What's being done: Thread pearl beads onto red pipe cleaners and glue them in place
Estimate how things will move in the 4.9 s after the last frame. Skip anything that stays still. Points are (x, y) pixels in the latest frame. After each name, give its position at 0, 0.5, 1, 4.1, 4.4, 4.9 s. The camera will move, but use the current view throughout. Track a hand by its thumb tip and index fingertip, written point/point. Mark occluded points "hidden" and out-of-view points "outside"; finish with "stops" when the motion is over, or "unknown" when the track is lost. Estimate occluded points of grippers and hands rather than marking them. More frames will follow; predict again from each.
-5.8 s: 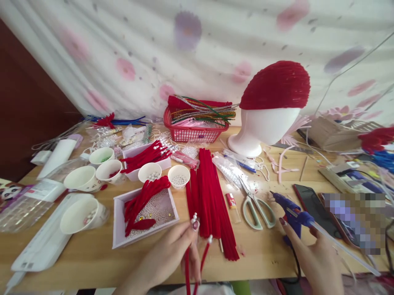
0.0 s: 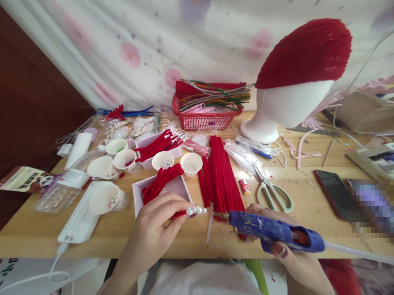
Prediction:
red pipe cleaner with pearl tips: (182, 213) (180, 214) (184, 214) (209, 208) (205, 204) (229, 195)
blue hot glue gun: (274, 232) (275, 232) hidden (310, 202) stops
left hand: (181, 207)/(194, 211) (192, 213)/(196, 216) (201, 216)/(200, 219) (215, 205)/(219, 192) (215, 220)/(211, 184) (170, 191)/(178, 183)

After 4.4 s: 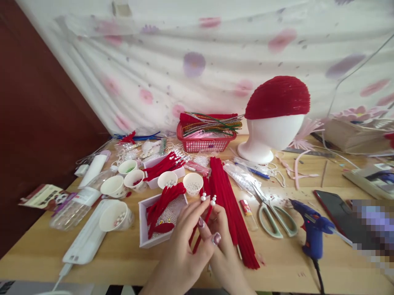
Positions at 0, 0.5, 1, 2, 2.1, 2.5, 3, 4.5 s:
red pipe cleaner with pearl tips: (204, 220) (226, 212) (218, 221) (197, 233) (198, 233) (202, 234) (203, 237) (199, 226)
left hand: (213, 235)/(209, 201) (172, 210)/(180, 202) (174, 208)/(176, 211) (168, 214)/(168, 217) (171, 214)/(170, 217) (177, 217)/(176, 219) (181, 222)/(177, 225) (183, 218)/(182, 219)
right hand: (202, 221)/(202, 207) (220, 208)/(218, 207) (210, 215)/(209, 217) (188, 235)/(188, 246) (189, 234)/(189, 248) (191, 234)/(193, 248) (194, 237)/(195, 251) (190, 225)/(192, 236)

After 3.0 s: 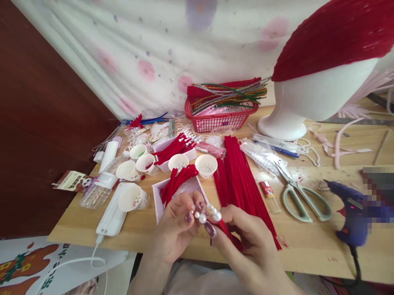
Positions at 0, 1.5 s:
red pipe cleaner with pearl tips: (222, 227) (216, 214)
left hand: (194, 213)/(190, 214) (196, 207)/(196, 208)
right hand: (211, 226)/(213, 240) (206, 214)/(208, 223)

